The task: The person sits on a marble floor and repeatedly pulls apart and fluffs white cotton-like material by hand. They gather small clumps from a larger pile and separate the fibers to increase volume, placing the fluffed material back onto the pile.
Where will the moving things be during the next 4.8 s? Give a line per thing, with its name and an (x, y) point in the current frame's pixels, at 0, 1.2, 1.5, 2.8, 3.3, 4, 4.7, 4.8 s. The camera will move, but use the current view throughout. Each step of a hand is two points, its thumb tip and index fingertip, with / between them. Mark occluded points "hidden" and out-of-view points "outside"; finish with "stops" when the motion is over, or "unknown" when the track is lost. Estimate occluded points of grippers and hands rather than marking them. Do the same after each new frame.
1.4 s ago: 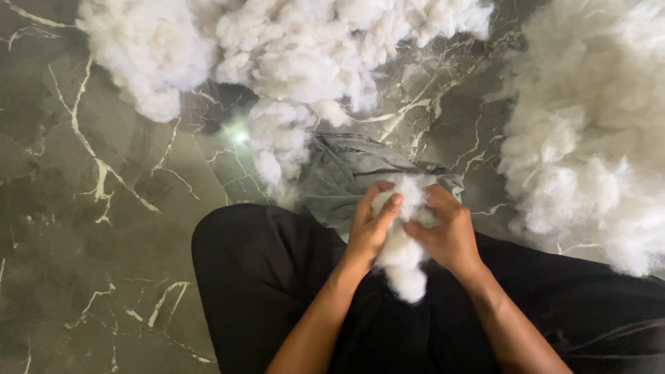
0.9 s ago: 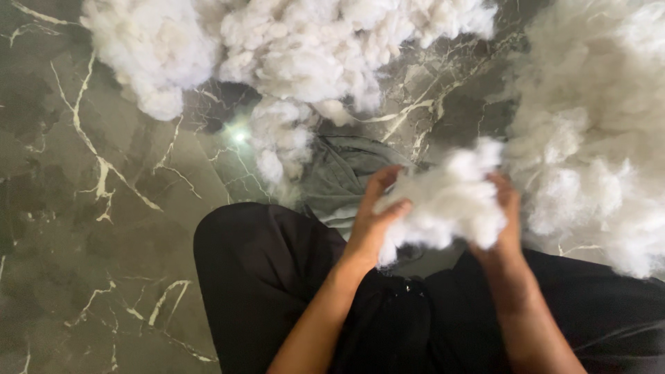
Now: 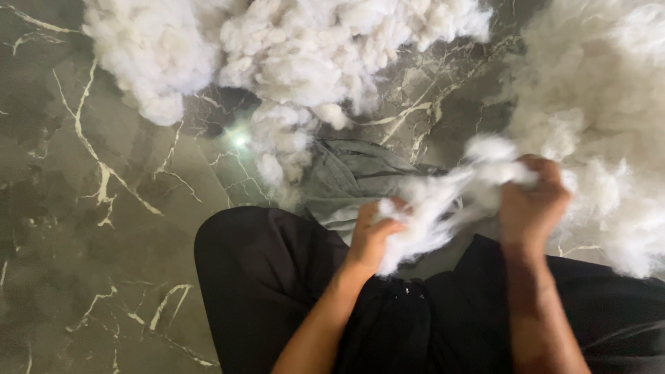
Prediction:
clump of white cotton fiber: (442, 206) (416, 230) (423, 233) (416, 225) (412, 221) (419, 221) (403, 227) (406, 233)
left hand: (400, 220)/(407, 206) (407, 231)/(407, 199) (412, 240)/(416, 222) (410, 235)/(405, 196) (398, 229)/(393, 194) (416, 237)/(408, 203) (406, 234)/(405, 202) (409, 234)/(409, 207)
right hand: (511, 183)/(515, 160) (454, 215)/(446, 197) (473, 193)/(461, 185) (490, 176)/(491, 175) (439, 216)/(439, 201) (461, 218)/(448, 197) (425, 226)/(425, 205) (428, 219)/(427, 206)

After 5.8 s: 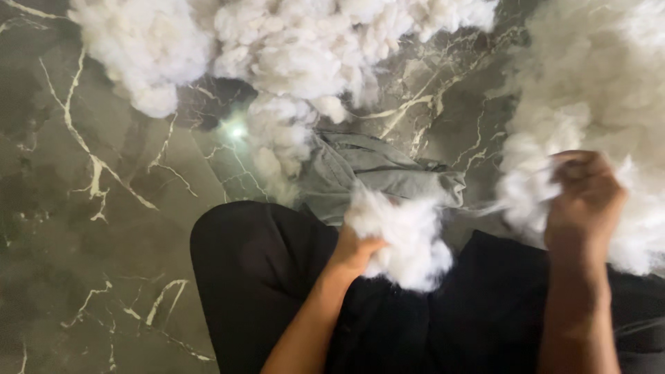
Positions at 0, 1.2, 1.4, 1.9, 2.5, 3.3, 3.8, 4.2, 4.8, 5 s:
clump of white cotton fiber: (403, 237) (411, 239) (415, 227) (411, 234) (410, 223) (401, 222) (418, 211) (401, 229) (415, 225) (409, 235)
left hand: (395, 236)/(392, 208) (387, 226)/(388, 192) (399, 220)/(389, 189) (379, 217)/(387, 212) (393, 216)/(393, 194) (408, 218)/(402, 206) (368, 185)/(366, 174) (398, 212)/(391, 186) (395, 216)/(399, 182) (414, 222)/(410, 191)
right hand: (554, 180)/(549, 173) (506, 174)/(502, 168) (468, 200)/(465, 189) (518, 183)/(516, 171) (472, 193)/(467, 191) (417, 216)/(423, 205) (493, 225)/(493, 227) (416, 218)/(420, 202) (462, 204)/(462, 187) (436, 213)/(435, 206)

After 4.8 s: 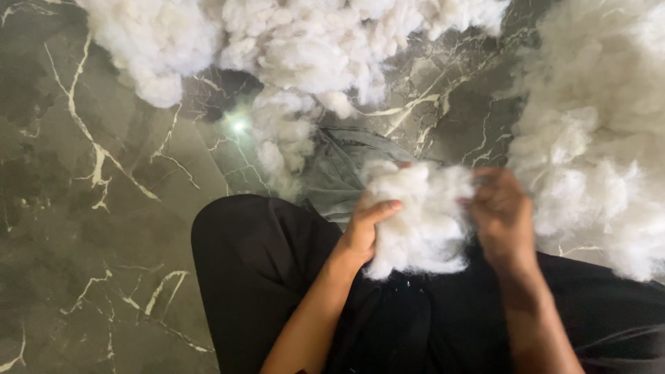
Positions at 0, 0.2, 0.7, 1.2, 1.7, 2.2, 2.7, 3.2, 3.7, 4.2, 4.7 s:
clump of white cotton fiber: (418, 218) (411, 228) (416, 224) (423, 234) (402, 222) (454, 208) (406, 233) (462, 266) (415, 208) (454, 203) (447, 200)
left hand: (398, 209)/(403, 174) (417, 216)/(413, 184) (411, 205)/(410, 184) (431, 219)/(427, 205) (392, 185)/(395, 179) (387, 202)/(384, 181) (405, 213)/(418, 199) (361, 182)/(354, 157) (406, 200)/(409, 183) (427, 209)/(429, 215) (439, 228)/(426, 185)
right hand: (466, 198)/(467, 180) (440, 207)/(438, 200) (455, 204)/(450, 190) (485, 174)/(487, 167) (413, 217)/(417, 200) (532, 176)/(538, 163) (405, 223)/(413, 197) (486, 251)/(487, 231) (419, 212)/(425, 181) (469, 185)/(470, 172) (467, 193)/(468, 168)

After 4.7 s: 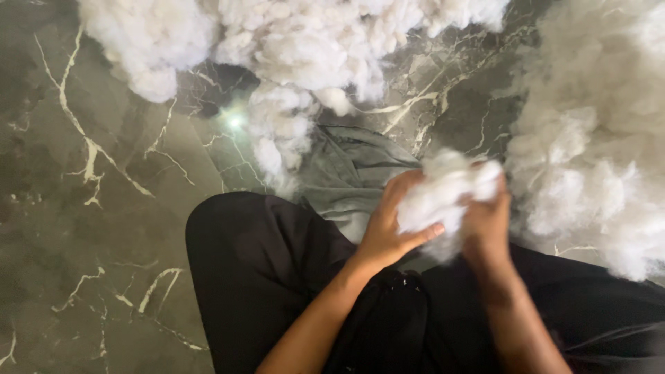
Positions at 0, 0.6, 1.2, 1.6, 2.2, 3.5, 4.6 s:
clump of white cotton fiber: (445, 199) (431, 238) (416, 213) (428, 206) (417, 208) (434, 202) (425, 194)
left hand: (437, 228)/(424, 185) (371, 184)/(357, 162) (409, 203)/(406, 190) (369, 180)/(368, 171) (416, 210)/(416, 189) (433, 221)/(419, 177) (396, 201)/(390, 190)
right hand: (464, 193)/(465, 168) (447, 239)/(447, 211) (417, 217)/(411, 196) (459, 219)/(464, 198) (427, 196)/(429, 177) (462, 185)/(466, 164) (479, 184)/(481, 151)

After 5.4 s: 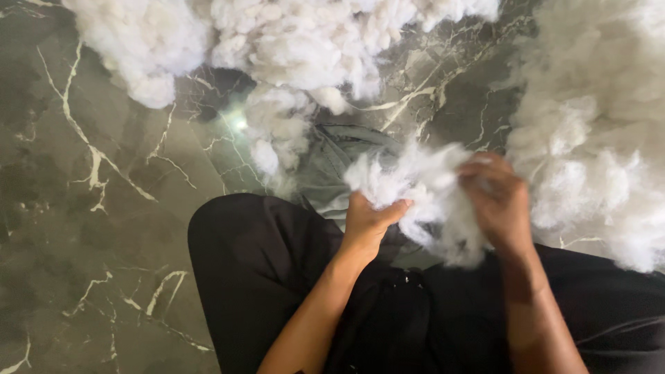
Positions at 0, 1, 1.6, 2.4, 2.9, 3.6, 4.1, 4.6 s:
clump of white cotton fiber: (424, 195) (418, 198) (419, 200) (438, 198) (479, 202) (417, 218) (453, 224) (433, 200)
left hand: (406, 204)/(403, 186) (408, 205)/(402, 179) (414, 200)/(403, 173) (431, 217)/(436, 201) (439, 246)/(442, 228) (414, 220)/(417, 186) (435, 240)/(451, 210) (405, 216)/(386, 152)
right hand: (462, 178)/(458, 168) (424, 209)/(430, 196) (427, 203)/(426, 195) (483, 179)/(471, 163) (530, 162)/(521, 145) (425, 180)/(422, 178) (502, 156)/(480, 179) (479, 176)/(454, 164)

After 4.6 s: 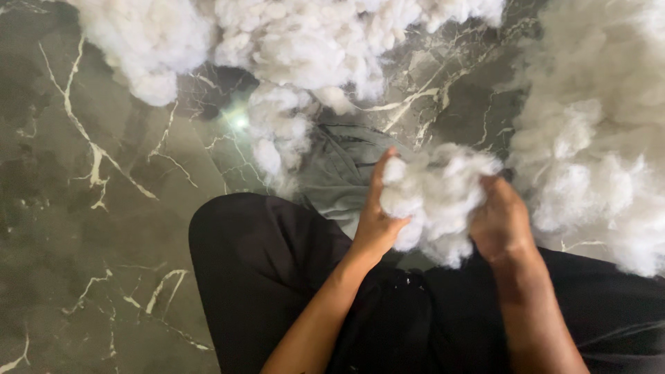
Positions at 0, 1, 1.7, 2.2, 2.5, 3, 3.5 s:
clump of white cotton fiber: (439, 201) (412, 189) (421, 193) (417, 193) (414, 196) (405, 189) (427, 199)
left hand: (410, 217)/(392, 152) (408, 200)/(398, 177) (411, 193)/(404, 171) (408, 208)/(398, 173) (411, 207)/(401, 178) (390, 197)/(373, 166) (411, 208)/(405, 175)
right hand: (485, 178)/(459, 165) (431, 207)/(435, 198) (443, 200)/(442, 186) (428, 204)/(432, 192) (425, 216)/(425, 207) (481, 181)/(475, 169) (462, 189)/(462, 168)

